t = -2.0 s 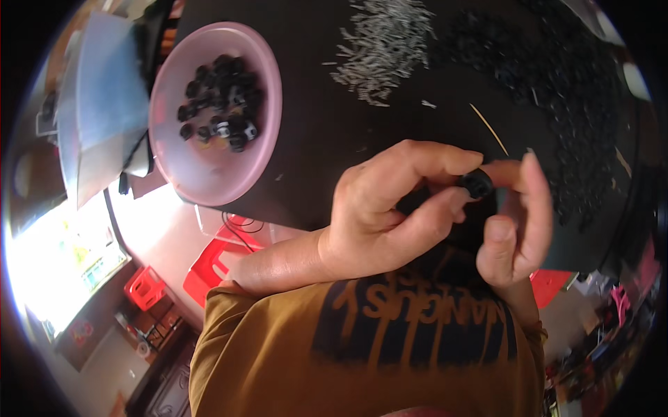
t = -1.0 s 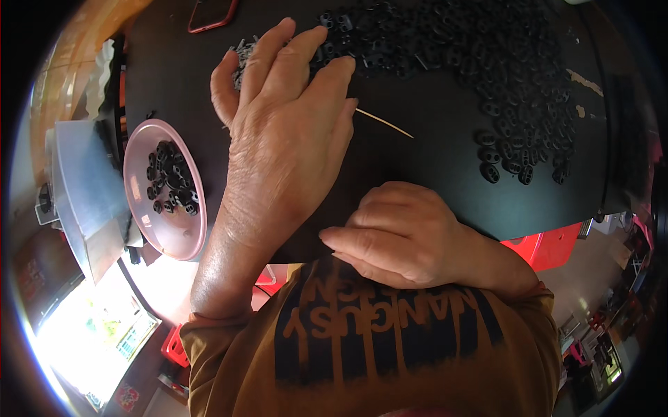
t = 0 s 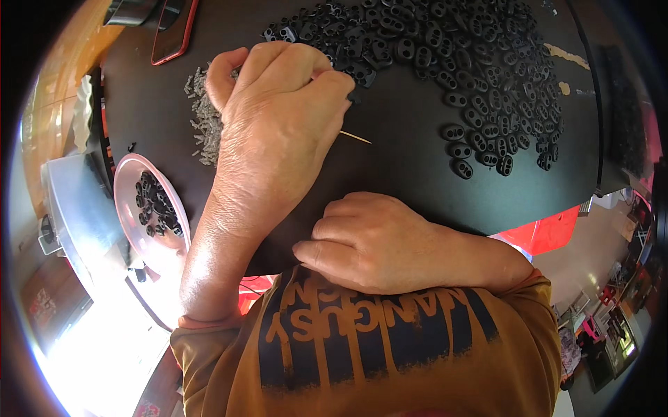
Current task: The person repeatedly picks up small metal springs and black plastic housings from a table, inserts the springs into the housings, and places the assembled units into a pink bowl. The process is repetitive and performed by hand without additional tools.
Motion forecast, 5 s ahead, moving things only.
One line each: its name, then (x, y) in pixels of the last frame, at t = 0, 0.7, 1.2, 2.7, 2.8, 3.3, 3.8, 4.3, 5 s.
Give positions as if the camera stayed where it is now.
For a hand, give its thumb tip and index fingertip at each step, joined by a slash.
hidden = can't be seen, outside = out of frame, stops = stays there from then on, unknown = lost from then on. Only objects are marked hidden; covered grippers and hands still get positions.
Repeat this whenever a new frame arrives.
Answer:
black plastic plunger: hidden (283, 38) (291, 36) (265, 218) (267, 218) (259, 220) hidden hidden hidden
small metal spring: (262, 149) (262, 149) (262, 149) (262, 149) (262, 149) (264, 156) (265, 211) (267, 211) (271, 198)
left hand: (331, 104)/(340, 87) (338, 106)/(345, 95) (343, 101)/(345, 102) (269, 221)/(251, 219) (271, 223)/(251, 219) (265, 225)/(248, 216) (269, 219)/(259, 203) (267, 215)/(257, 207) (264, 204)/(265, 196)
right hand: (329, 267)/(328, 256) (329, 266)/(335, 259) (325, 264)/(336, 256) (294, 170)/(287, 164) (288, 155)/(285, 146) (281, 154)/(289, 148) (269, 202)/(276, 202) (272, 198)/(275, 202) (298, 199)/(286, 197)

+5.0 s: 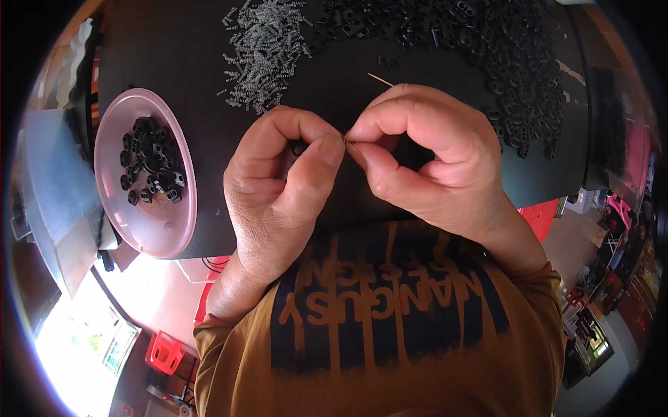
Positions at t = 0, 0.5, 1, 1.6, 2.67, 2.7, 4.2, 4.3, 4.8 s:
black plastic plunger: hidden hidden hidden hidden (356, 156) (356, 154) (375, 154) (374, 157) (348, 150)
small metal spring: (344, 139) (350, 136) (345, 147) hidden (404, 140) (403, 139) (384, 154) (380, 154) (361, 155)
left hand: (333, 145)/(331, 137) (342, 153)/(334, 143) (333, 159)/(324, 149) (366, 196)/(372, 183) (347, 159)/(347, 135) (349, 160)/(350, 134) (367, 168)/(366, 137) (366, 171)/(370, 142) (346, 159)/(338, 137)
right hand: (372, 146)/(366, 138) (365, 130)/(359, 116) (365, 100)/(362, 91) (396, 196)/(388, 194) (425, 144)/(403, 137) (425, 143)/(402, 136) (393, 169)/(390, 152) (391, 167)/(390, 152) (397, 179)/(404, 148)

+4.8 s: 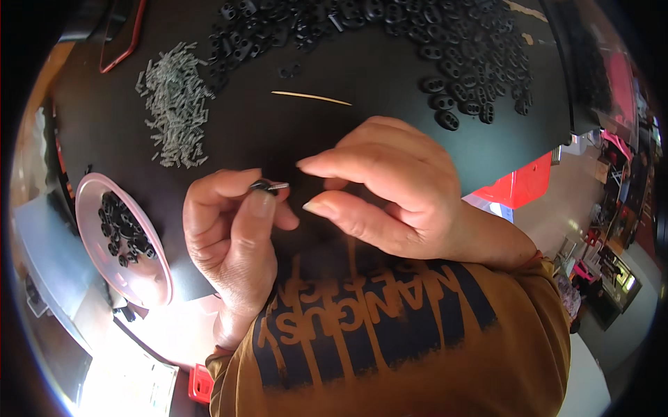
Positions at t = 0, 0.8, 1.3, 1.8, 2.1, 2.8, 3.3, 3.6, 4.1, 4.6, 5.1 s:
black plastic plunger: (262, 187) (270, 187) (284, 185) (284, 200) (284, 192) (296, 181) (298, 179) (301, 173) (315, 179) (312, 187) (314, 187)
small metal spring: (280, 186) (286, 188) (308, 191) (312, 204) (309, 195) (310, 185) hidden hidden hidden hidden hidden
black oval plastic housing: (447, 120) (448, 129) (339, 184) (332, 188) (338, 179) (326, 181) (314, 177) (313, 164) (320, 159) (310, 168) (310, 180)
left hand: (262, 197)/(248, 178) (266, 194)/(254, 173) (273, 200)/(274, 156) (271, 218)/(268, 176) (275, 207)/(270, 169) (291, 189)/(286, 162) (293, 196)/(287, 162) (295, 196)/(287, 149) (307, 205)/(280, 123) (302, 213)/(291, 141) (308, 217)/(281, 163)
right hand: (322, 200)/(317, 167) (446, 137)/(457, 124) (360, 209)/(332, 157) (341, 213)/(314, 177) (350, 201)/(326, 168) (349, 194)/(326, 157) (345, 181)/(311, 154) (341, 171)/(311, 143) (341, 192)/(304, 138) (333, 206)/(296, 142) (335, 202)/(299, 153)

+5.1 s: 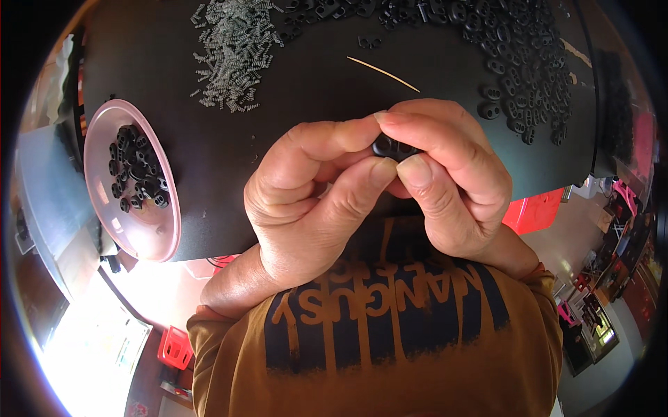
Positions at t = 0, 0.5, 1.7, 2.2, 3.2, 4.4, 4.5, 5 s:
black plastic plunger: (395, 154) (382, 162) hidden hidden hidden hidden hidden hidden
black oval plastic housing: (395, 146) (384, 154) hidden hidden hidden hidden hidden hidden
left hand: (375, 185)/(368, 121) (364, 182)/(361, 120) (360, 47)/(360, 43) (368, 49)/(365, 41) (297, 188)/(286, 176) stops
right hand: (413, 174)/(386, 116) (394, 190)/(381, 117) (383, 195)/(371, 178) (388, 195)/(374, 178) (351, 166)/(310, 109) (320, 79)/(311, 63) (311, 74)/(311, 62) (307, 77)/(310, 67)

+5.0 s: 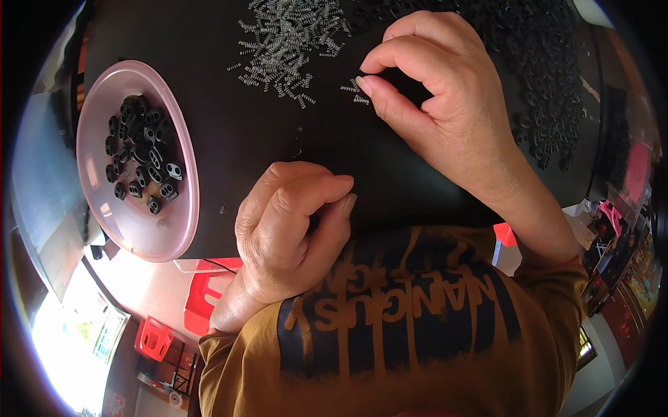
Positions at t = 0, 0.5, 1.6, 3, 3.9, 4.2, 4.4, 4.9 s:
black plastic plunger: hidden hidden (401, 157) (411, 159) (389, 153) (384, 153) (375, 153) (387, 154)
small metal spring: hidden hidden (427, 161) (426, 162) hidden hidden hidden (397, 153)
right hand: (377, 77)/(388, 68) (391, 85)/(388, 78) (442, 172)/(445, 143) (445, 173)/(456, 144) (426, 162)/(433, 149) (427, 162)/(444, 167) (416, 164)/(433, 164) (518, 151)/(530, 148)

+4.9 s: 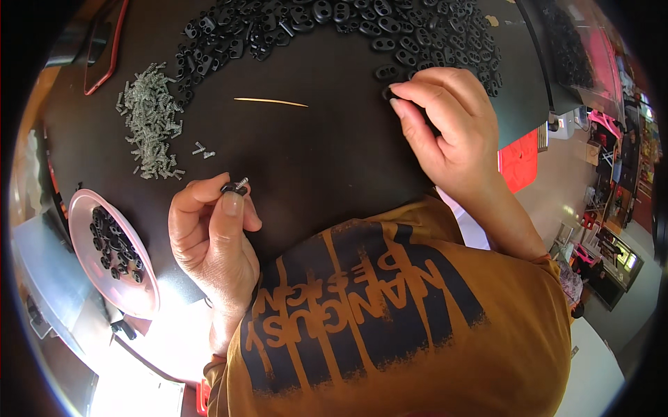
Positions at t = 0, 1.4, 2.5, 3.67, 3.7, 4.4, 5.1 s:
black plastic plunger: (233, 189) (260, 185) (268, 175) (273, 173) (274, 173) (274, 172) (280, 170)
small metal spring: (242, 182) (274, 178) (279, 172) hidden hidden hidden hidden
black oval plastic housing: (390, 94) (311, 153) (293, 157) (279, 152) (280, 152) (275, 152) (282, 165)
left hand: (226, 195)/(220, 178) (244, 190)/(246, 153) (256, 185)/(255, 151) (269, 198)/(251, 136) (269, 200)/(252, 136) (281, 207)/(256, 140) (283, 188)/(266, 160)
right hand: (402, 105)/(405, 95) (324, 143)/(288, 122) (309, 156)/(275, 137) (296, 179)/(253, 132) (295, 180)/(252, 132) (293, 182)/(256, 125) (291, 173)/(259, 140)

